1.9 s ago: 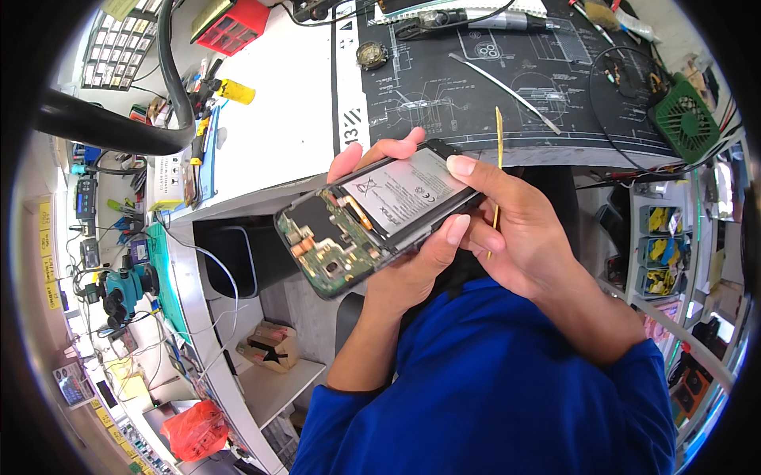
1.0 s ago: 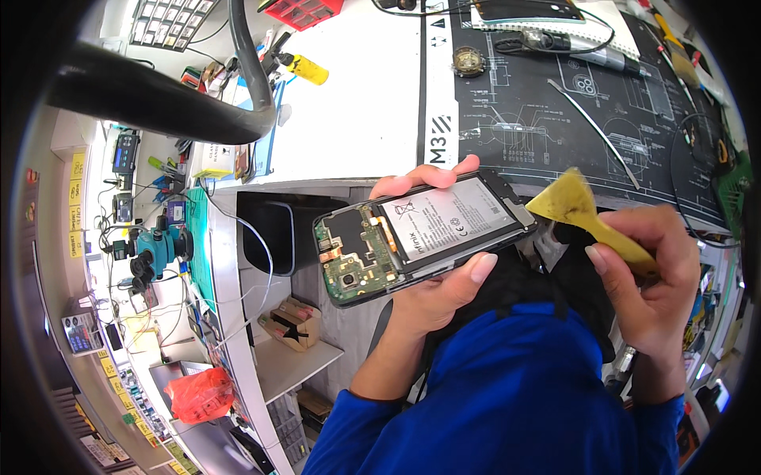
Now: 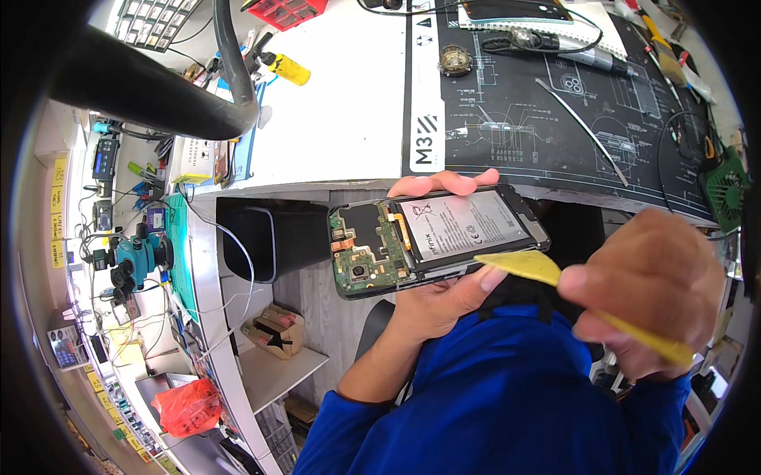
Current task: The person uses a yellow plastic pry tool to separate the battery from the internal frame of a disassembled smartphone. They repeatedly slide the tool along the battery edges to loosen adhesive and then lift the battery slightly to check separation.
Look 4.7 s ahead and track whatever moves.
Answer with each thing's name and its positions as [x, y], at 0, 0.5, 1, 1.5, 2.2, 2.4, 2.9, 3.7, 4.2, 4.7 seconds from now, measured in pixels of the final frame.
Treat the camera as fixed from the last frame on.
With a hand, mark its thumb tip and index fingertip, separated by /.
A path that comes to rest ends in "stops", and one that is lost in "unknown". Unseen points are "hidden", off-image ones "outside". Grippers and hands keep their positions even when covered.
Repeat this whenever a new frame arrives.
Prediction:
opened smartphone with exposed battery: [433, 240] [426, 245] [384, 229] [352, 218] [340, 189] [341, 189] [347, 179] [383, 192] [376, 192] [384, 191]
yellow plastic pry tool: [559, 278] [516, 295] [460, 278] [414, 238] [403, 211] [403, 212] [427, 199] [462, 289] [451, 296] [467, 290]
left hand: [502, 278]/[433, 172] [497, 291]/[425, 186] [320, 328]/[361, 169] [252, 286]/[338, 164] [230, 236]/[328, 120] [233, 237]/[326, 126] [220, 260]/[324, 128] [226, 244]/[377, 135] [225, 257]/[367, 130] [244, 271]/[344, 112]
right hand: [559, 338]/[565, 285] [506, 338]/[510, 305] [481, 312]/[470, 275] [466, 290]/[444, 238] [446, 270]/[427, 212] [446, 269]/[426, 214] [484, 251]/[458, 199] [457, 279]/[469, 234] [450, 273]/[463, 236] [453, 265]/[466, 224]

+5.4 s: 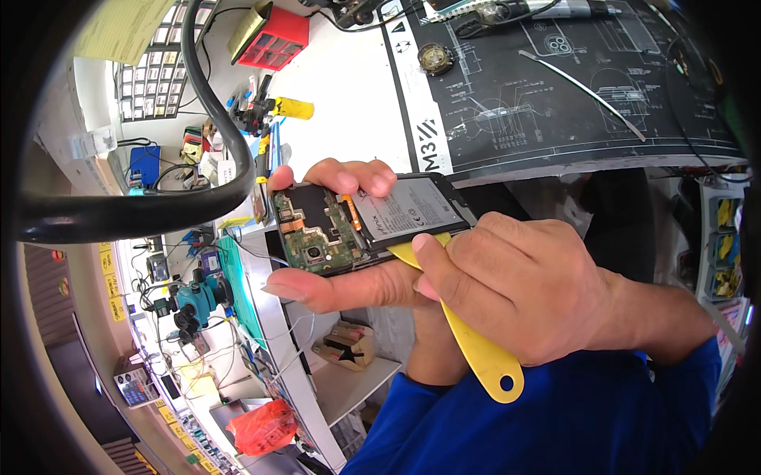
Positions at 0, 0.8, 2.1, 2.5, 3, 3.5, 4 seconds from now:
opened smartphone with exposed battery: [369, 223] [377, 214] [357, 190] [355, 199] [366, 194] [367, 206] [353, 214]
yellow plastic pry tool: [449, 306] [469, 285] [445, 230] [432, 278] [425, 266] [460, 241] [450, 288]
left hand: [256, 297]/[278, 166] [293, 317]/[304, 159] [278, 226]/[316, 149] [264, 247]/[304, 165] [275, 219]/[319, 154] [292, 225]/[322, 164] [256, 250]/[294, 179]
right hand: [442, 281]/[436, 245] [456, 272]/[438, 233] [440, 238]/[419, 202] [433, 264]/[413, 224] [426, 255]/[417, 221] [441, 244]/[427, 219] [437, 274]/[422, 232]

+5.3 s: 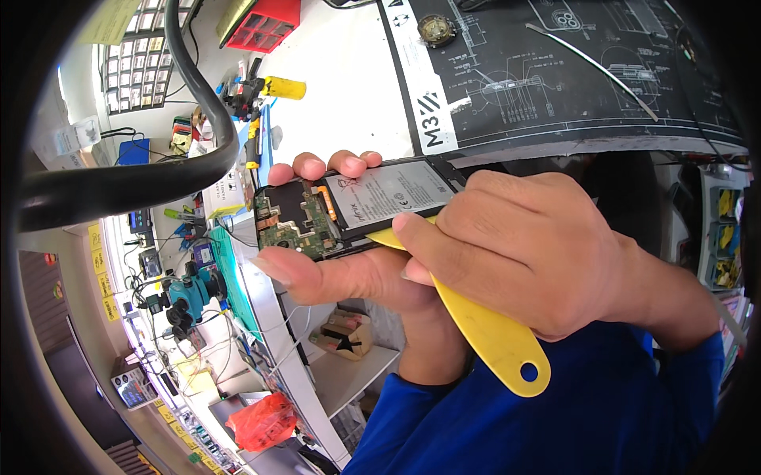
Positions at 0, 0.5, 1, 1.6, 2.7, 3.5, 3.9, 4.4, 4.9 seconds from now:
opened smartphone with exposed battery: [354, 208] [368, 202] [341, 234] [331, 282] [319, 287] [309, 269] [293, 255] [445, 153] [495, 163]
yellow plastic pry tool: [449, 294] [469, 288] [467, 269] [433, 260] [396, 275] [371, 257] [375, 237] [515, 158] [552, 159]
left hand: [247, 269]/[281, 167] [271, 265]/[299, 156] [340, 345]/[282, 183] [372, 416]/[248, 271] [333, 413]/[235, 283] [315, 389]/[232, 233] [283, 391]/[212, 246] [360, 216]/[371, 115] [423, 124]/[500, 91]
right hand: [433, 277]/[415, 227] [453, 267]/[434, 225] [474, 313]/[436, 241] [456, 282]/[437, 257] [425, 298]/[437, 303] [391, 278]/[421, 278] [387, 262]/[407, 248] [517, 185]/[536, 166] [577, 179]/[574, 141]

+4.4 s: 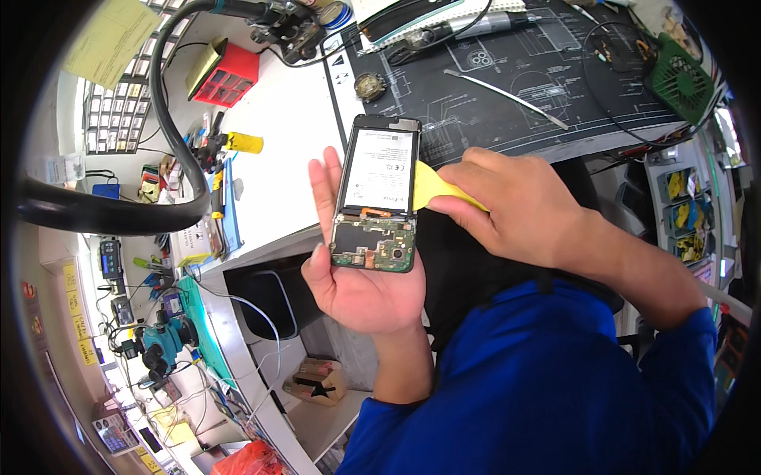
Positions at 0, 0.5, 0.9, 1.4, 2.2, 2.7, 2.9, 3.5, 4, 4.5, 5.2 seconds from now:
opened smartphone with exposed battery: [378, 192] [422, 195] [423, 145] stops
yellow plastic pry tool: [438, 189] [470, 184] [470, 136] [468, 120] [453, 115] [451, 122] [452, 121] [453, 126] [458, 131] stops
left hand: [311, 250]/[317, 166] [359, 170]/[422, 134] [348, 99]/[436, 75] [349, 98]/[417, 74] [355, 96]/[412, 82] [353, 99]/[400, 77] [359, 95]/[409, 73] [355, 89]/[404, 63] [357, 95]/[397, 61] [357, 98]/[400, 64] [359, 92]/[401, 63]
right hand: [440, 210]/[459, 193] [495, 196]/[489, 165] [476, 144]/[507, 159] [460, 122]/[495, 143] [450, 104]/[483, 131] [459, 113]/[488, 140] [458, 111]/[487, 139] [454, 126]/[482, 147] [459, 129]/[474, 156] [460, 138]/[479, 159] [456, 133]/[477, 151]

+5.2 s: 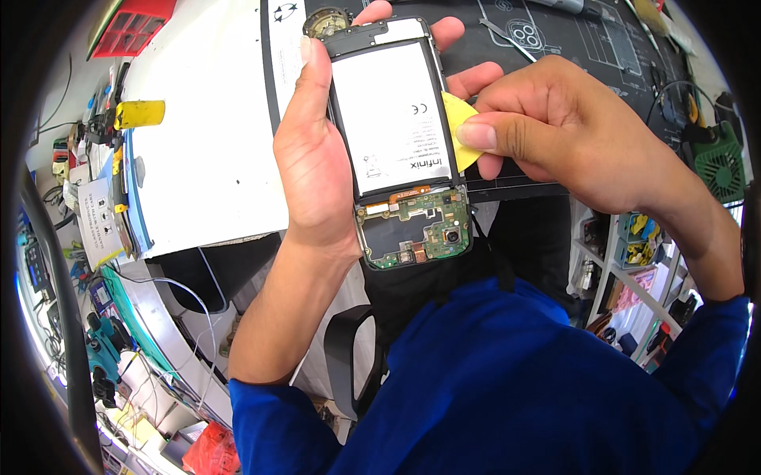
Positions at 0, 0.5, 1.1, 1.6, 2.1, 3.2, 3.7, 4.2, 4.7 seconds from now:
yellow plastic pry tool: [461, 132] [460, 127] [460, 141] [450, 129] [459, 107] [448, 119] [460, 111] [459, 106] [458, 112]
left hand: [308, 41]/[392, 1] [306, 42]/[388, 3] [290, 63]/[375, 10] [269, 73]/[350, 17] [303, 59]/[384, 25] [276, 65]/[383, 39] [262, 59]/[384, 22] [286, 37]/[391, 17] [253, 67]/[377, 26]
right hand: [462, 141]/[480, 166] [457, 132]/[475, 162] [478, 143]/[505, 168] [467, 132]/[497, 157] [474, 105]/[504, 137] [454, 115]/[489, 143] [483, 105]/[520, 138] [475, 96]/[520, 130] [480, 110]/[514, 149]

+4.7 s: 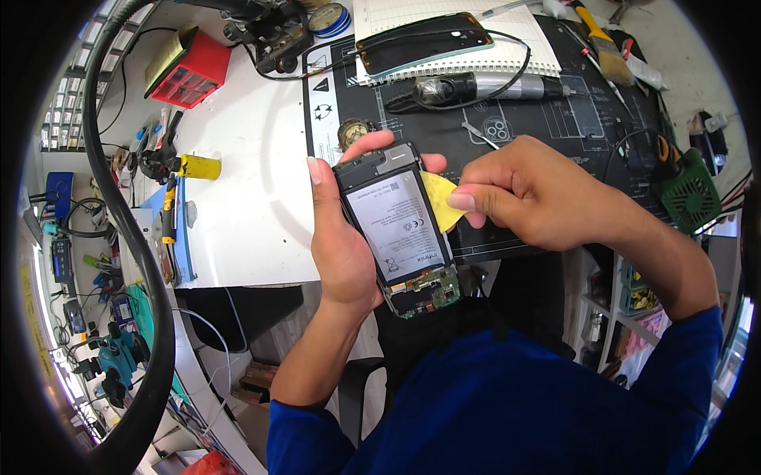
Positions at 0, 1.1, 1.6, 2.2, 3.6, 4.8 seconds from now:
opened smartphone with exposed battery: [397, 230] [388, 223] [395, 233] [400, 236] [407, 244] [396, 244]
yellow plastic pry tool: [445, 202] [430, 191] [437, 205] [442, 206] [454, 221] [438, 214]
left hand: [307, 163]/[391, 136] [305, 157]/[382, 132] [324, 153]/[394, 140] [307, 176]/[387, 144] [302, 194]/[392, 156] [314, 182]/[395, 160]
right hand: [458, 201]/[487, 225] [434, 189]/[465, 215] [438, 201]/[477, 218] [454, 204]/[484, 227] [468, 219]/[496, 238] [448, 212]/[474, 223]

